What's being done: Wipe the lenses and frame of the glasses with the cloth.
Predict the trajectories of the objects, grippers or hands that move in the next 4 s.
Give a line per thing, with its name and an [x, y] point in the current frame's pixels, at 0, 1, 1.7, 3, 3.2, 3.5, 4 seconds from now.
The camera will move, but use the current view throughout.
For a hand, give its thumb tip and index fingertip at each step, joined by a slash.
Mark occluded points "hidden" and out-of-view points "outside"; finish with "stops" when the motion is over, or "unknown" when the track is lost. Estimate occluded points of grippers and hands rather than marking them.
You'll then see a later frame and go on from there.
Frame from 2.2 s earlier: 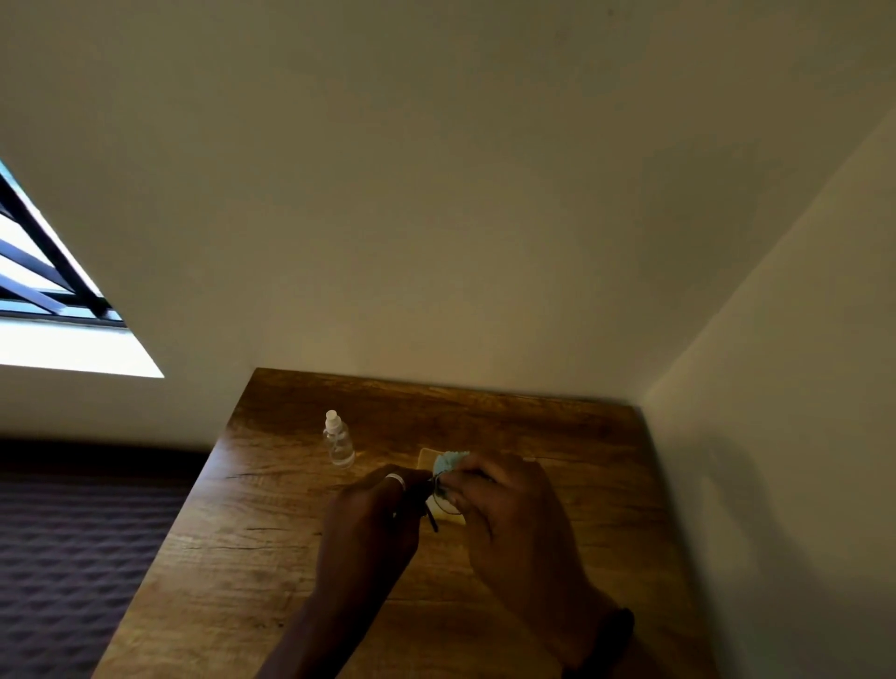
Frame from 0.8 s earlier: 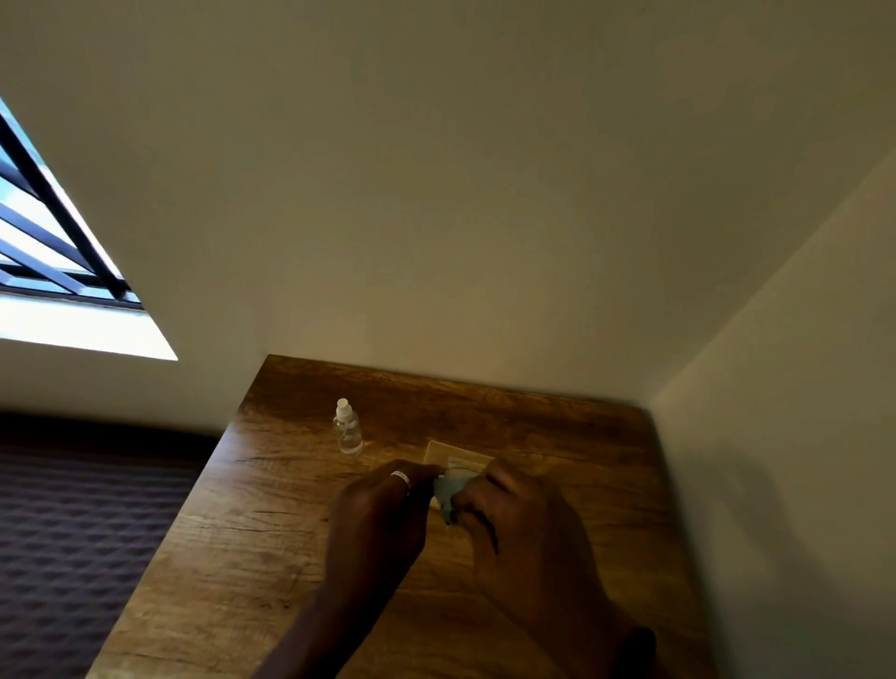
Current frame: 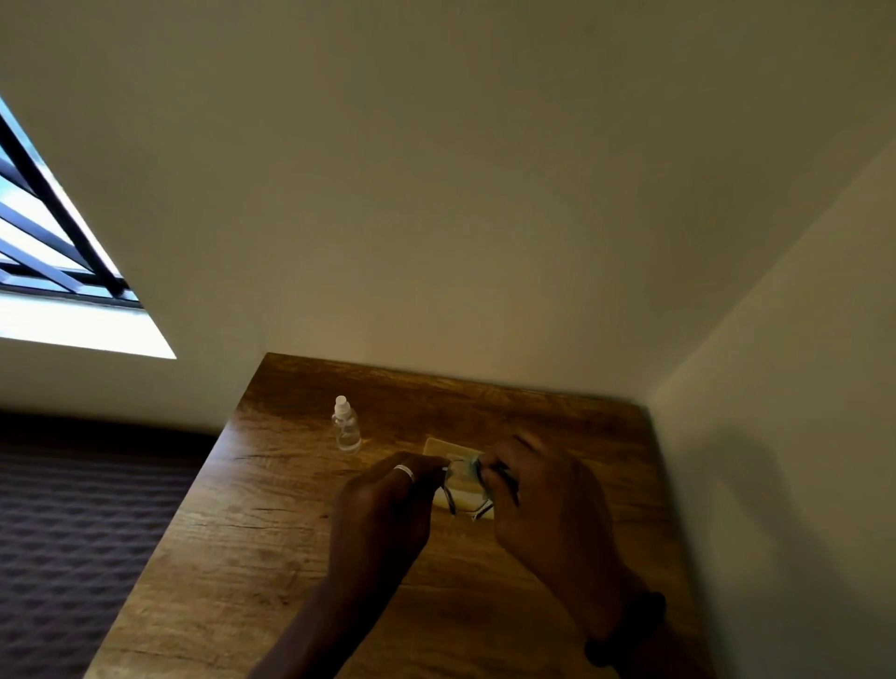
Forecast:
thin-framed eyeglasses: [472, 487] [484, 476] [484, 487] [467, 494] [460, 488] [453, 483] [399, 467]
light blue cleaning cloth: [477, 465] [520, 459] [511, 470] [490, 492] [503, 508] [499, 490] [430, 585]
left hand: [438, 481]/[446, 464] [430, 466]/[431, 449] [436, 469]/[434, 457] [422, 474]/[421, 461] [417, 470]/[417, 457] [413, 464]/[410, 451] [350, 442]/[347, 427]
right hand: [482, 470]/[481, 467] [522, 474]/[517, 457] [508, 500]/[496, 483] [499, 518]/[479, 504] [524, 534]/[504, 521] [499, 487]/[487, 477] [454, 583]/[434, 556]

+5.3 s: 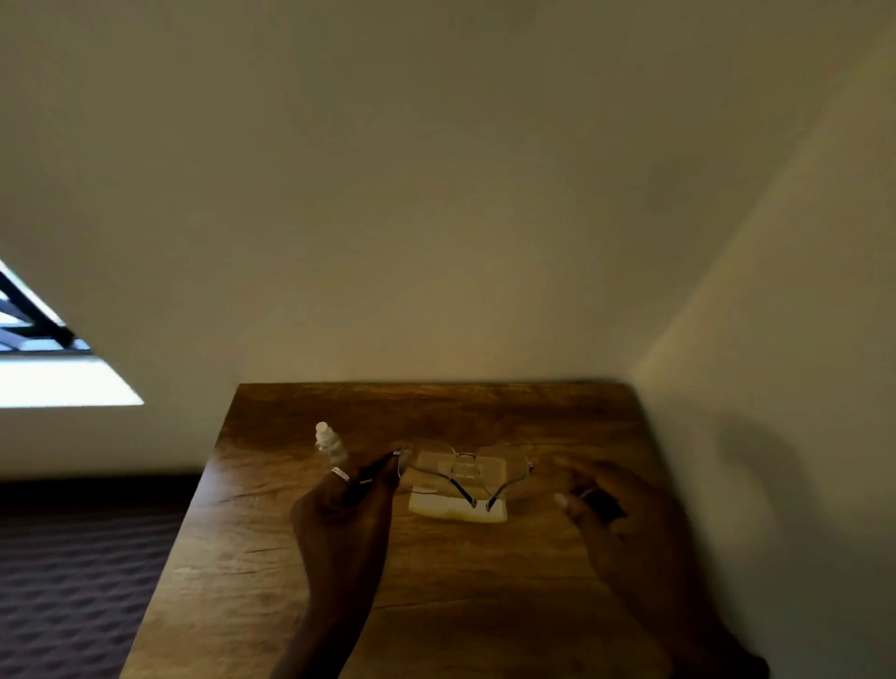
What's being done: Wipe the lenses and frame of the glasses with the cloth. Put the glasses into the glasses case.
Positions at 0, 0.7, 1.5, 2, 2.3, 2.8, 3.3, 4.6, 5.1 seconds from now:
thin-framed eyeglasses: [466, 465] [553, 492] [550, 495] [497, 512] [480, 508] [470, 489] [464, 499] [483, 514] [486, 507]
translucent yellowish glasses case: [459, 487] [459, 487] [459, 487] [459, 487] [459, 487] [459, 487] [460, 494] [477, 502] [483, 494]
left hand: [404, 465]/[396, 445] [485, 495]/[482, 478] [469, 498]/[478, 478] [437, 510]/[441, 504] [426, 504]/[431, 502] [431, 477]/[431, 471] [425, 495]/[424, 482] [454, 559]/[439, 505] [451, 545]/[441, 496]
right hand: [556, 497]/[555, 461] [605, 490]/[605, 469] [607, 498]/[602, 477] [558, 527]/[553, 494] [524, 540]/[531, 499] [503, 512]/[510, 486] [500, 521]/[502, 493] [515, 499]/[519, 494] [521, 498]/[525, 495]

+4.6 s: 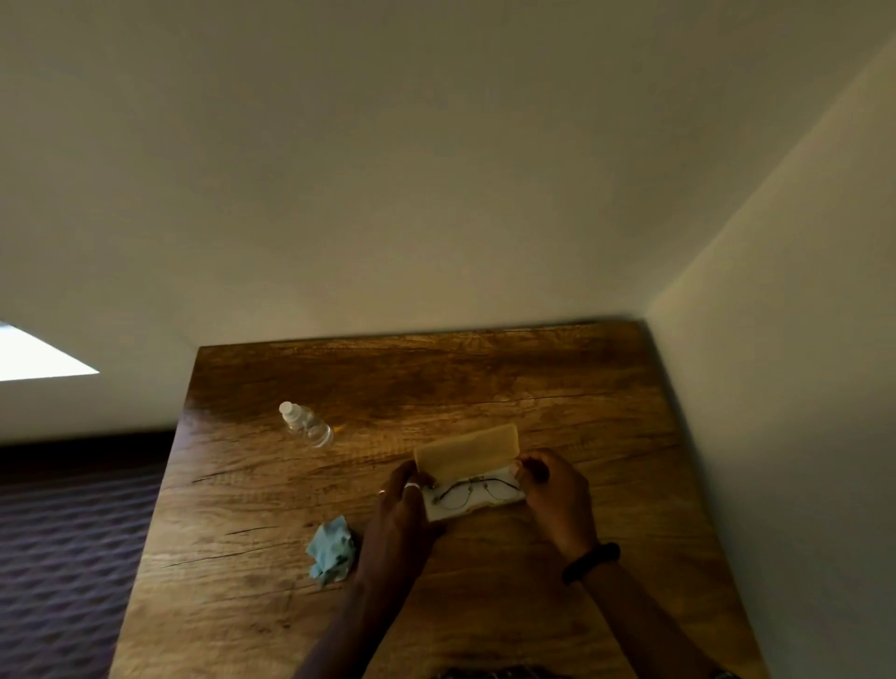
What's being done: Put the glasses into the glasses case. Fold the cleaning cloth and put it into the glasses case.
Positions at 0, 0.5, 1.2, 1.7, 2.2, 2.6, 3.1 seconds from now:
light blue cleaning cloth: [332, 550] [332, 550] [332, 550] [332, 548] [353, 533] [440, 541] [483, 565]
left hand: [448, 532]/[429, 477] [444, 516]/[431, 466] [453, 512]/[424, 446] [332, 556]/[318, 534] [342, 540]/[336, 527] [430, 540]/[436, 525] [465, 566]/[464, 546]
right hand: [512, 464]/[517, 459] [519, 463]/[524, 458] [521, 458]/[526, 450] [531, 466]/[526, 455] [400, 552]/[387, 543] [460, 522]/[447, 495] [512, 541]/[512, 529]

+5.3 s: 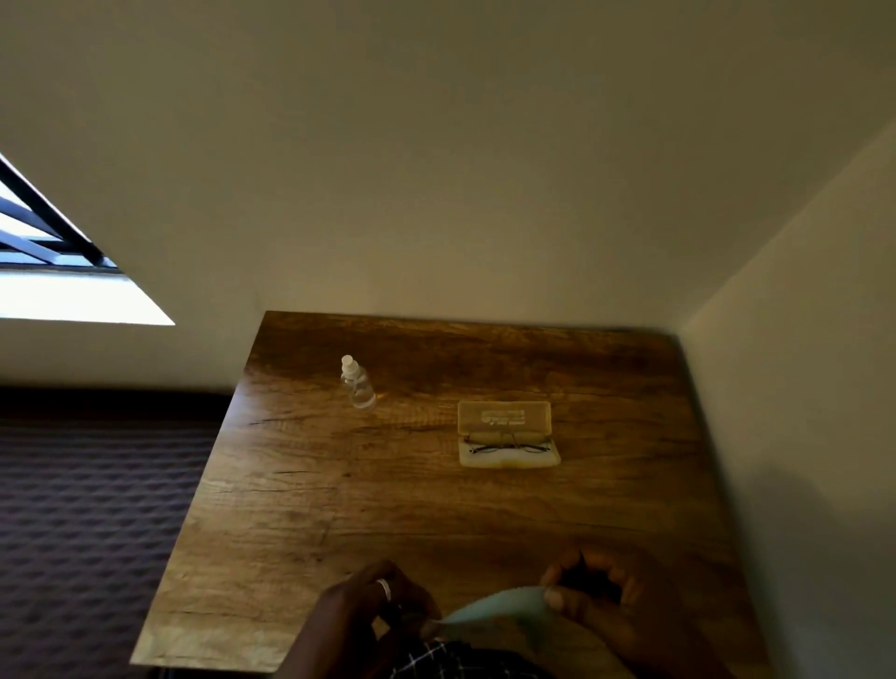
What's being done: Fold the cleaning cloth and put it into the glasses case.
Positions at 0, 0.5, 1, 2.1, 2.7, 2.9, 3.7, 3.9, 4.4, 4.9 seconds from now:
light blue cleaning cloth: [501, 609] [467, 552] [481, 496] [467, 540] [466, 552] [466, 555] [467, 562] stops
right hand: [544, 602]/[545, 597] [509, 497]/[509, 495] [518, 486]/[517, 477] [521, 492]/[522, 484] [523, 530]/[523, 524] [522, 553]/[521, 548] [523, 590]/[522, 589] [524, 594]/[525, 591] [524, 581]/[517, 570] [511, 532]/[512, 534]

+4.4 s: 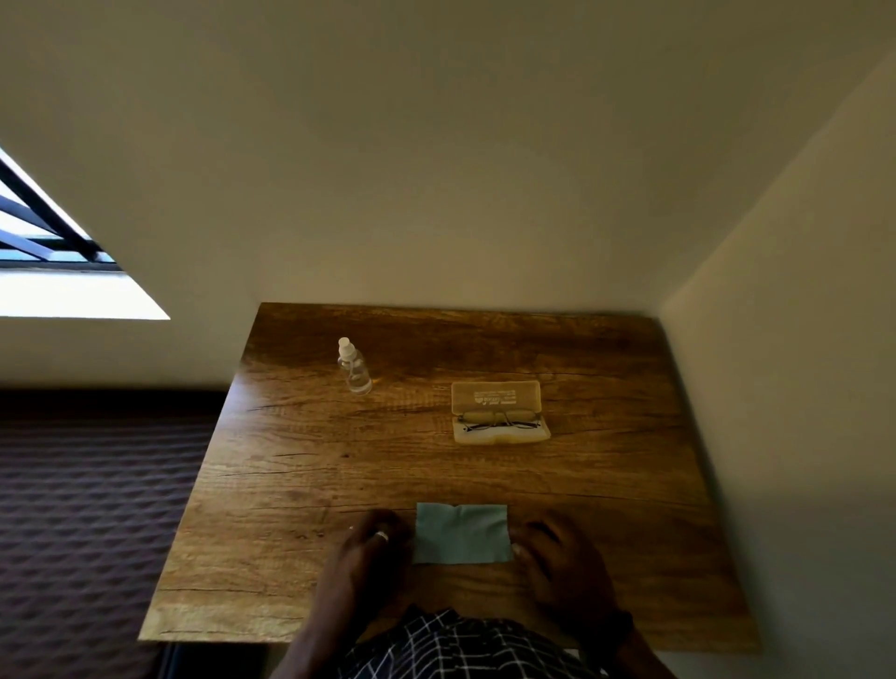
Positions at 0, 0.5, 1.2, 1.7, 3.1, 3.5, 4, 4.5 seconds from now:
left hand: [407, 549]/[414, 540] [426, 499]/[425, 499] [426, 507]/[426, 496] [426, 493]/[425, 494] [426, 549]/[422, 536] [422, 539]/[422, 522] [434, 532]/[426, 526] [432, 518]/[430, 516]
right hand: [518, 546]/[512, 537] [505, 504]/[506, 505] [513, 496]/[512, 496] [505, 505]/[505, 505] [509, 553]/[510, 549] [514, 542]/[514, 537] [503, 535]/[503, 527] [503, 529]/[508, 526]

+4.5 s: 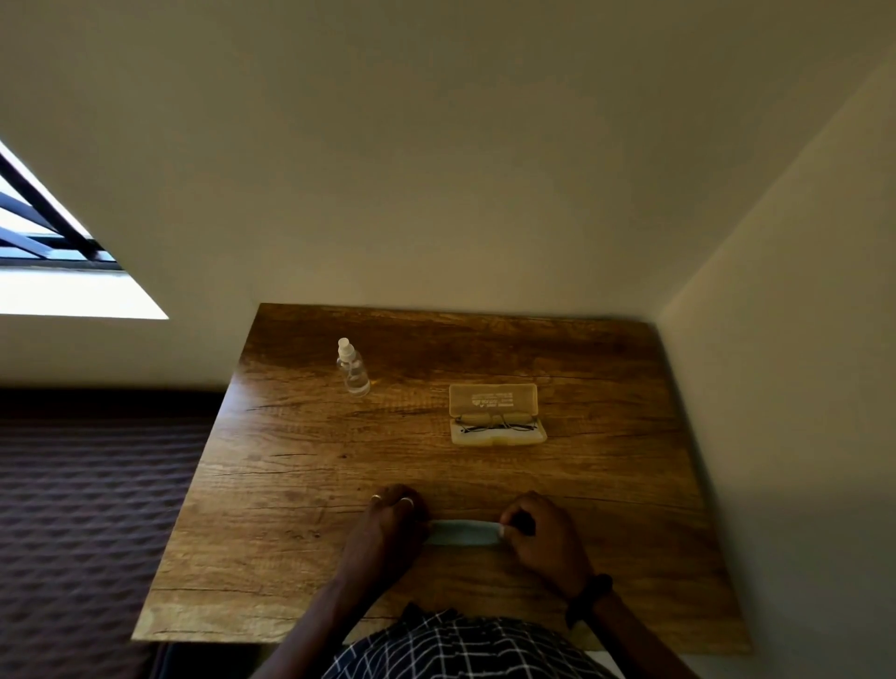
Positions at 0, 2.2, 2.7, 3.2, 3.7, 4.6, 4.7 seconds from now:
light blue cleaning cloth: [465, 532] [489, 532] [490, 528] [490, 520] [492, 515] [496, 417] [498, 415]
right hand: [499, 530]/[504, 527] [486, 509]/[475, 487] [492, 508]/[485, 490] [498, 561]/[499, 534] [498, 524]/[501, 523] [512, 411]/[515, 428] [513, 412]/[516, 425]

